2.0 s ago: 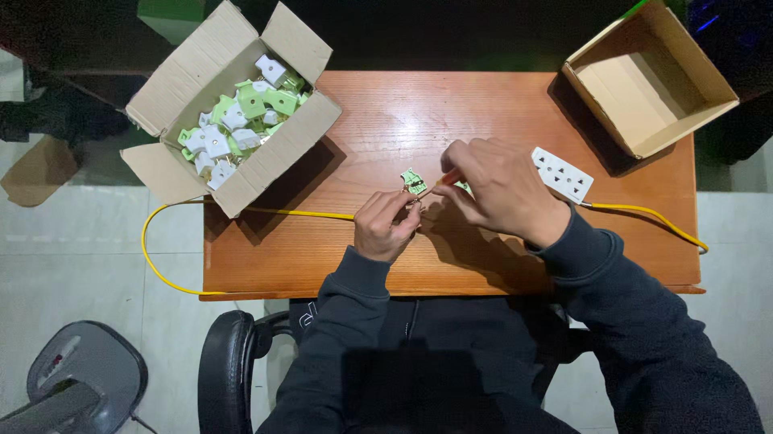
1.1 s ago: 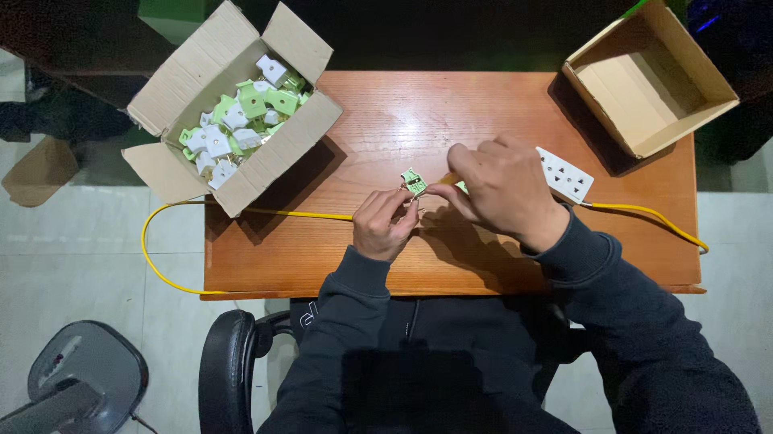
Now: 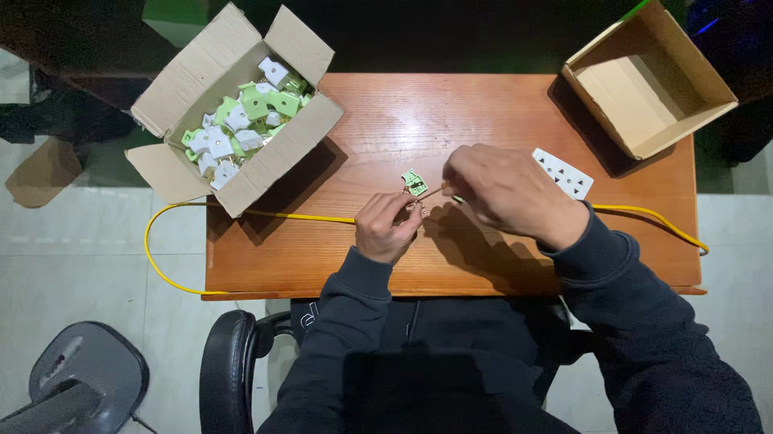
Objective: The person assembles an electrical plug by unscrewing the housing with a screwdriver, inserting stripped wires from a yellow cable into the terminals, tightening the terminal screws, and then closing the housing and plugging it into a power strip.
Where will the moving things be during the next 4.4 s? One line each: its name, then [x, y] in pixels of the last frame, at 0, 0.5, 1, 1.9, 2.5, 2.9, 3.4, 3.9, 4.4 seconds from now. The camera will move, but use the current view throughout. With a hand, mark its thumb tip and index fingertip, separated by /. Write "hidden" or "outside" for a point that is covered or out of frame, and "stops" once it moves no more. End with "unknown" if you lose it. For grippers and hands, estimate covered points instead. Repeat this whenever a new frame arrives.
yellow and red screwdriver: [444, 186] [447, 186] [449, 188] [485, 142] [462, 143] stops
left hand: [420, 202]/[417, 199] [420, 201]/[416, 198] [424, 203]/[418, 199] [409, 196]/[413, 188] [400, 194]/[398, 181] [393, 193]/[393, 181] [416, 199]/[417, 192] stops
right hand: [448, 190]/[458, 182] [439, 189]/[459, 182] [436, 194]/[463, 185] [485, 149]/[488, 139] [448, 169]/[447, 162] [415, 196]/[418, 176] [447, 196]/[433, 176] [429, 194]/[426, 192] [439, 187]/[434, 191]

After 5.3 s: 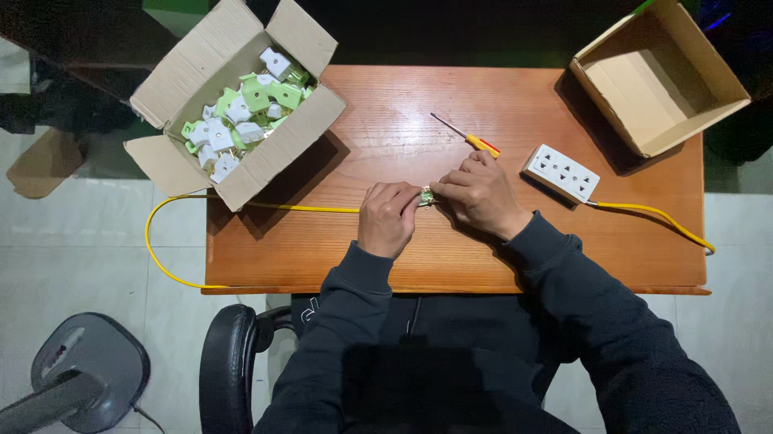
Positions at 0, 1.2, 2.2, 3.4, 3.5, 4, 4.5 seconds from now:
green plug base with prongs: [426, 197] [430, 198] [430, 200] [413, 202] [412, 202] [412, 204] [420, 204]
green plug cover: [469, 180] [469, 180] [469, 180] hidden hidden hidden [419, 200]
left hand: [420, 199]/[423, 191] [429, 208]/[427, 197] [427, 209]/[427, 199] [414, 211]/[414, 179] [414, 212]/[415, 178] [413, 217]/[413, 186] [420, 211]/[415, 199]
right hand: [443, 186]/[437, 193] [442, 197]/[441, 200] [438, 207]/[443, 212] [430, 210]/[423, 201] [430, 210]/[422, 201] [424, 209]/[423, 205] [425, 211]/[426, 195]

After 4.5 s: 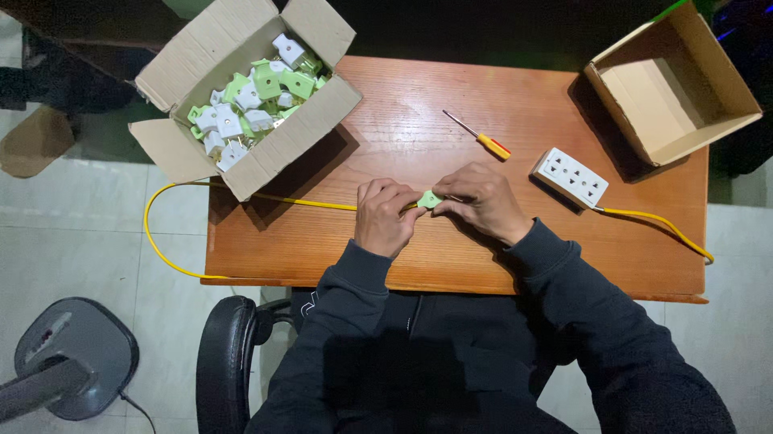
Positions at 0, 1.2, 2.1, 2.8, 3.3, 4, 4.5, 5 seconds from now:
green plug base with prongs: [428, 203] [425, 180] [417, 184] [437, 183] [439, 186] [430, 188] [408, 176] [422, 178]
green plug cover: [428, 199] [424, 179] [417, 184] [438, 183] [439, 187] [430, 190] [407, 178] [421, 182]
left hand: [426, 210]/[421, 197] [422, 188]/[415, 178] [424, 192]/[421, 179] [434, 192]/[429, 175] [440, 193]/[433, 177] [434, 193]/[428, 183] [410, 184]/[402, 172] [423, 190]/[414, 172]
right hand: [432, 210]/[433, 194] [447, 185]/[448, 160] [433, 213]/[435, 208] [444, 177]/[435, 177] [442, 168]/[441, 158] [429, 177]/[427, 171] [423, 194]/[422, 179] [430, 176]/[428, 172]

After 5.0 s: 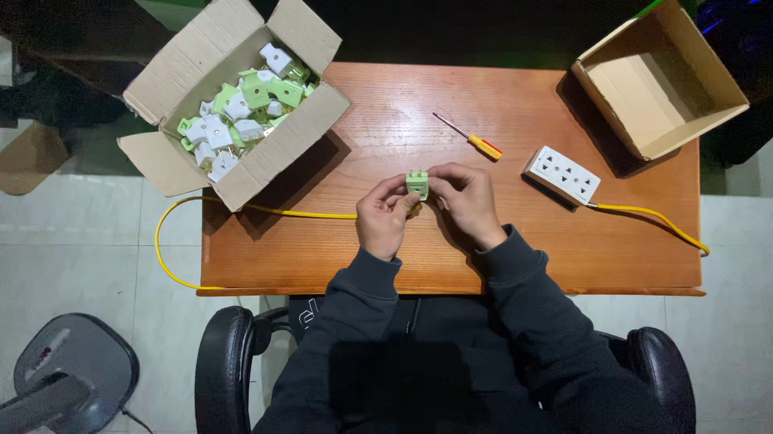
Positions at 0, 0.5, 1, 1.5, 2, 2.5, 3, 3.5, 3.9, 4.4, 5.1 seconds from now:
yellow and red screwdriver: [472, 140] [472, 140] [472, 140] [463, 134] [483, 195] [465, 198] [460, 201] [470, 196] stops
right hand: [425, 180]/[423, 175] [426, 180]/[422, 174] [432, 187]/[426, 181] [470, 163]/[469, 141] [496, 200]/[481, 199] [481, 211]/[462, 207] [476, 216]/[457, 215] [468, 201]/[491, 194] [462, 200]/[493, 196] [459, 204]/[495, 207] [464, 203]/[485, 189]

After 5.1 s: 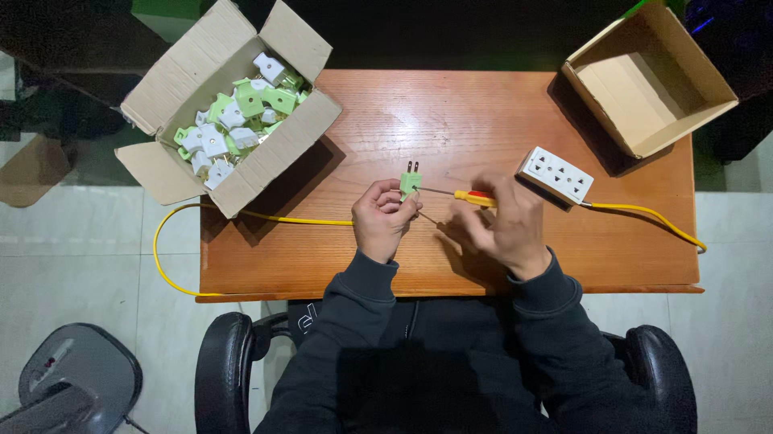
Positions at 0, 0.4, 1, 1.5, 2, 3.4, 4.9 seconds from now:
yellow and red screwdriver: [460, 195] [462, 196] [459, 196] [463, 195] [461, 196] [471, 201] [584, 160]
white power strip: [557, 175] [557, 175] [557, 175] [557, 175] [557, 175] [557, 175] [530, 178]
right hand: [455, 204]/[475, 190] [454, 201]/[482, 198] [456, 201]/[476, 198] [458, 197]/[474, 190] [455, 201]/[477, 195] [463, 197]/[473, 200] [536, 202]/[539, 166]

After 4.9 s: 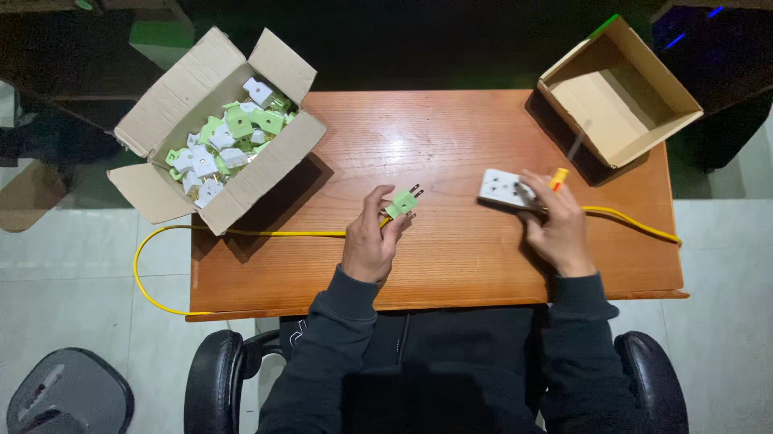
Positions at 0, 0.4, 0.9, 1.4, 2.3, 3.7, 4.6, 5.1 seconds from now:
yellow and red screwdriver: [563, 172] [481, 179] [482, 180] [482, 180] [487, 165] [468, 157] stops
yellow cable: [307, 233] [309, 230] [311, 223] [315, 220] stops
white power strip: [512, 190] [434, 207] [436, 207] [435, 206] [428, 203] stops
left hand: [401, 216]/[390, 185] [407, 215]/[407, 194] [398, 216]/[402, 204] [404, 218]/[404, 209] [407, 234]/[398, 226] [409, 222]/[405, 188] stops
right hand: [520, 214]/[520, 179] [447, 225]/[441, 190] [447, 226]/[442, 191] [448, 226]/[443, 191] [438, 226]/[448, 176] [430, 223]/[440, 181] [443, 227]/[451, 176] outside

